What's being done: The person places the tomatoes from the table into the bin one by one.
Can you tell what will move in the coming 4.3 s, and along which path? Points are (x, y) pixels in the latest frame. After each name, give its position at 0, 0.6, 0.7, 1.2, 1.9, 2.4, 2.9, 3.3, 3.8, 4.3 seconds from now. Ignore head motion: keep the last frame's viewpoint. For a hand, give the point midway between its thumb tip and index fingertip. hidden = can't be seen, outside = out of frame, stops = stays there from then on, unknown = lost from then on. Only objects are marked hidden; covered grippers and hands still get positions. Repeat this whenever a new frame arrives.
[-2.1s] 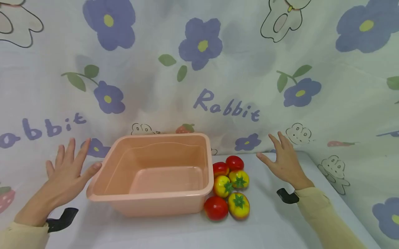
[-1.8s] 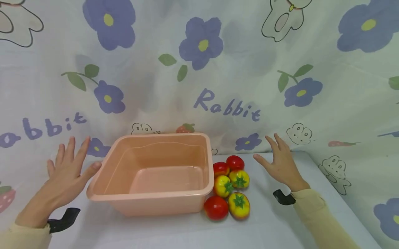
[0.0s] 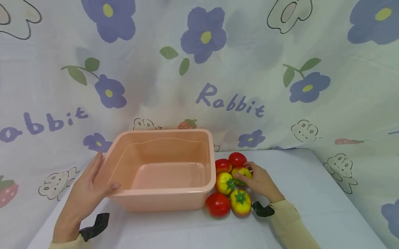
red and yellow tomato: (241, 176) (242, 176) (243, 175) (245, 170) (246, 164) (244, 161) (236, 156) (226, 154) (213, 153) (202, 159)
right hand: (234, 172) (235, 173) (236, 172) (238, 165) (239, 160) (239, 156) (230, 152) (220, 149) (207, 150) (193, 157)

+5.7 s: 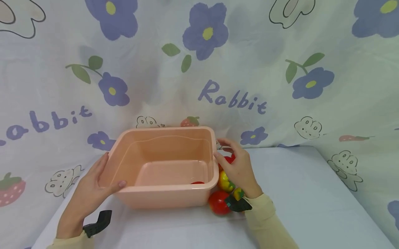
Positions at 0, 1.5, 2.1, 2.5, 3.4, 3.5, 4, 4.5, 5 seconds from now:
red and yellow tomato: (238, 155) (238, 155) (239, 157) (240, 158) (241, 154) (241, 153) (243, 152) (239, 150) (233, 144)
right hand: (209, 148) (238, 147) (235, 156) (234, 158) (238, 154) (239, 152) (239, 149) (236, 145) (232, 142)

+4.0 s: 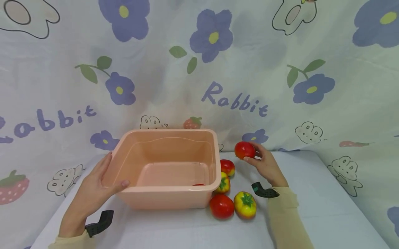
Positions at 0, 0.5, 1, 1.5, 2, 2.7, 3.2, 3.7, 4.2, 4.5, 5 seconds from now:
red and yellow tomato: (245, 151) (242, 148) (237, 143) (229, 142) (220, 146) (204, 161) (202, 168) (201, 174) stops
right hand: (241, 150) (238, 146) (234, 143) (227, 144) (217, 147) (200, 161) (196, 166) (207, 156) (219, 149) (222, 148) (224, 151)

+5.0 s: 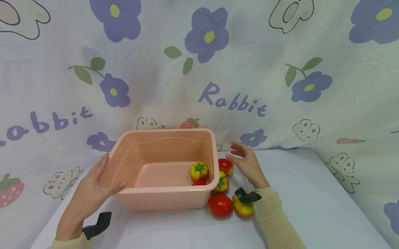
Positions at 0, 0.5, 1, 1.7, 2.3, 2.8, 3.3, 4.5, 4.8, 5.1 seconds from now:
red and yellow tomato: (226, 166) (226, 166) (225, 166) (226, 164) (226, 161) (227, 156) (227, 153) (221, 149) (214, 152) (208, 155)
right hand: (222, 150) (220, 158) (217, 164) (217, 163) (220, 159) (219, 154) (221, 150) (217, 148) (210, 152) (203, 155)

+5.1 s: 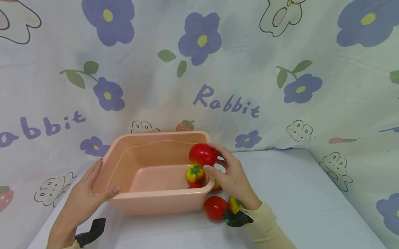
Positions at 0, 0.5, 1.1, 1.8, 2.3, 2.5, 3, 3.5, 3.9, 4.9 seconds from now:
red and yellow tomato: (203, 156) (197, 161) (144, 190) stops
red and yellow tomato: (217, 185) (217, 185) (217, 185) (217, 185) (217, 185) (217, 185) (217, 185) (221, 178) (221, 176) (221, 170)
right hand: (198, 156) (189, 163) (193, 163) (211, 151) (212, 155) (210, 159) (208, 168) (206, 177) (205, 179) (208, 174)

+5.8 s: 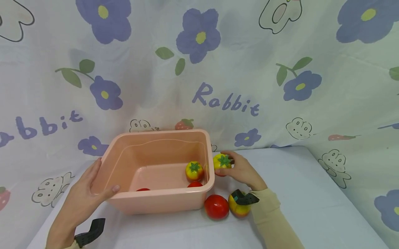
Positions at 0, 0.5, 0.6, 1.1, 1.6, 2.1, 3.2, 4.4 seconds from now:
red and yellow tomato: (223, 164) (224, 156) (225, 154) (227, 151) (225, 150) (217, 153) (193, 165) (167, 176)
right hand: (211, 162) (214, 153) (215, 152) (218, 148) (217, 148) (209, 153) (184, 166) (202, 156)

